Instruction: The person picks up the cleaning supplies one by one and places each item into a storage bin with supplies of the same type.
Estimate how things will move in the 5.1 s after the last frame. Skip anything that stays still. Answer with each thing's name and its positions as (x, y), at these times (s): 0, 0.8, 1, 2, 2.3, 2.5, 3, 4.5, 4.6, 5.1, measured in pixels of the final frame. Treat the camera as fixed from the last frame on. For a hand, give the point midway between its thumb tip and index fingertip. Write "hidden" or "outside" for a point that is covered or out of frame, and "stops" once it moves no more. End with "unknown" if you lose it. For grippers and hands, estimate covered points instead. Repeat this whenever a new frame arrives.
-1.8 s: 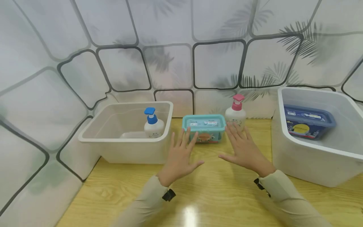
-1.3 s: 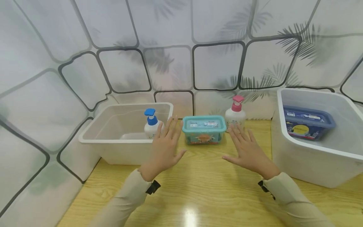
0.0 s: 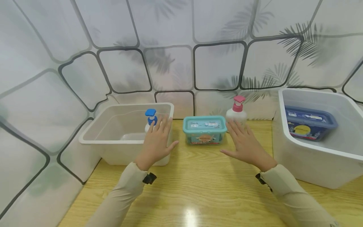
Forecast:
right hand: (223, 136) (212, 127) (212, 126) (207, 119) unknown

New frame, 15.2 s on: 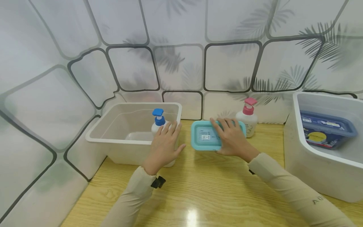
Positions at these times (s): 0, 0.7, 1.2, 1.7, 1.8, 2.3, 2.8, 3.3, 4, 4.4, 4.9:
teal plastic box of laundry pods: (218, 136) (222, 133) (223, 130) (223, 125) (223, 125) (225, 119) (228, 113) (237, 106) (255, 101) (263, 99) (277, 98)
right hand: (212, 135) (215, 132) (215, 129) (216, 124) (216, 123) (217, 118) (221, 112) (229, 106) (246, 99) (255, 97) (268, 93)

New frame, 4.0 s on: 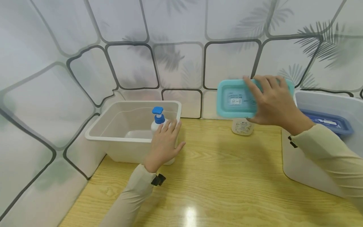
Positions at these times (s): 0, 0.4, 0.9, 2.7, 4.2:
teal plastic box of laundry pods: (255, 99) (263, 97) (276, 96) (319, 99) (341, 106)
right hand: (246, 97) (254, 95) (268, 91) (313, 95) (341, 97)

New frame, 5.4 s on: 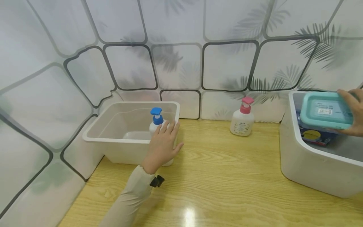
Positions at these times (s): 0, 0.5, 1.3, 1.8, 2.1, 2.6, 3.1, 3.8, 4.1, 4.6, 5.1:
teal plastic box of laundry pods: (339, 114) (338, 118) (334, 124) (333, 128) (332, 132) (331, 133) (329, 134) (326, 136) (326, 138) (325, 139) (324, 142)
right hand: (338, 104) (334, 112) (327, 124) (327, 126) (326, 131) (324, 132) (322, 134) (320, 137) (321, 139) (321, 141) (319, 145)

